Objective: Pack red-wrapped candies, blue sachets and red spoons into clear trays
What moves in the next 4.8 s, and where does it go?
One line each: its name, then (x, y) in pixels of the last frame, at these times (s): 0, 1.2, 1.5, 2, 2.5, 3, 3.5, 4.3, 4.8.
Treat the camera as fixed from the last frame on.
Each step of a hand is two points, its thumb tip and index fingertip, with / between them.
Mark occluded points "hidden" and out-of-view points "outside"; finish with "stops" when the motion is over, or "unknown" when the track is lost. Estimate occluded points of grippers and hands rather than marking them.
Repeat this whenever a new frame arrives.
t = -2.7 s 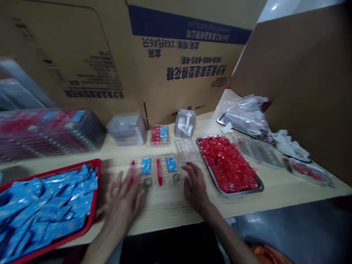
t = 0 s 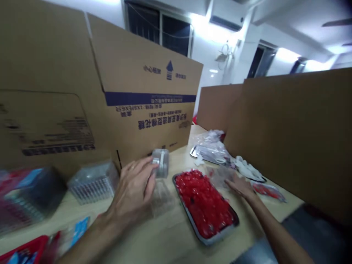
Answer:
stack of clear plastic trays: hidden (149, 229) (152, 232) (159, 214) (168, 223) (155, 241) (152, 241) (218, 207) (236, 197)
empty clear plastic tray: hidden hidden hidden hidden hidden hidden hidden (149, 260) outside
left hand: (153, 174)/(159, 168) (149, 224)/(152, 224) (132, 230)/(133, 235) outside (161, 256)/(162, 248) (155, 244)/(156, 243) (155, 245)/(157, 245) (125, 252)/(127, 251) outside

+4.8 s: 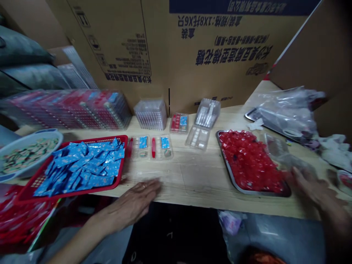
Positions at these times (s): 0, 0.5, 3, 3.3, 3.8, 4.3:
stack of clear plastic trays: (297, 169) (304, 176) stops
empty clear plastic tray: (197, 172) (199, 173) (206, 174) stops
empty clear plastic tray: (162, 178) (167, 179) (178, 182) stops
handful of red-wrapped candies: hidden hidden (252, 146) (197, 150) (190, 153) (186, 156)
left hand: (145, 205)/(160, 195) (171, 218)/(182, 209) (190, 166)/(194, 163) (204, 142)/(203, 143) (186, 152)/(188, 147) (185, 154)/(184, 152)
right hand: (290, 165)/(298, 154) (197, 190)/(191, 175) (246, 144)/(246, 143) (200, 152)/(195, 146) (201, 150)/(198, 148) (187, 151)/(186, 152)

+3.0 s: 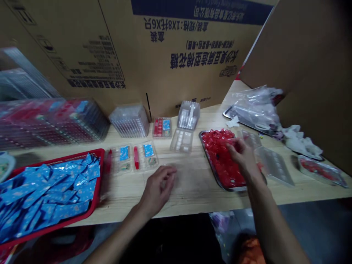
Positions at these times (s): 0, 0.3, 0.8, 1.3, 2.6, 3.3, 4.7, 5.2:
handful of red-wrapped candies: (231, 146) (181, 156) (174, 160) (170, 165) (166, 165) (163, 166) (160, 165) (149, 174)
left hand: (175, 176)/(178, 172) (186, 148)/(186, 149) (170, 160)/(171, 155) (170, 162)/(168, 161) (163, 165)/(162, 161) (160, 168)/(161, 162) (159, 168)/(159, 163) (154, 173)/(157, 171)
right hand: (226, 145)/(226, 143) (184, 158)/(179, 153) (184, 156)/(182, 154) (170, 160)/(170, 161) (165, 167)/(165, 166) (163, 167)/(163, 167) (164, 165)/(161, 165) (166, 195)/(161, 197)

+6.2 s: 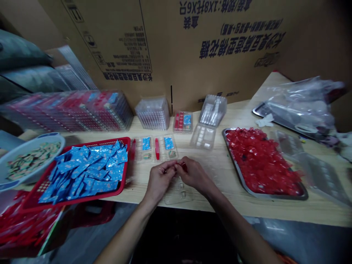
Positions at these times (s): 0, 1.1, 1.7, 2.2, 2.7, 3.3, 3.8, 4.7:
handful of red-wrapped candies: (177, 168) (169, 170) (159, 173) (152, 177) (169, 170) (163, 172) (172, 165) hidden
left hand: (178, 167)/(179, 161) (170, 166)/(172, 164) unknown
right hand: (176, 166)/(178, 167) (167, 168)/(172, 171) unknown

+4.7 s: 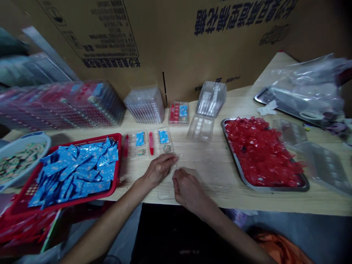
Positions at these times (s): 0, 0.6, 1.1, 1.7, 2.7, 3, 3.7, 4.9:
left hand: (172, 165)/(179, 161) (173, 161)/(177, 160) (172, 162)/(178, 162) (167, 169)/(178, 162) (161, 170)/(176, 161) (172, 160)/(173, 158) (175, 161)/(178, 160) (171, 163)/(175, 158)
right hand: (178, 184)/(174, 182) (177, 183)/(174, 181) (177, 185)/(173, 181) (176, 185)/(172, 180) (175, 182)/(171, 180) (175, 182)/(172, 182) (175, 182)/(171, 180) (182, 173)/(174, 164)

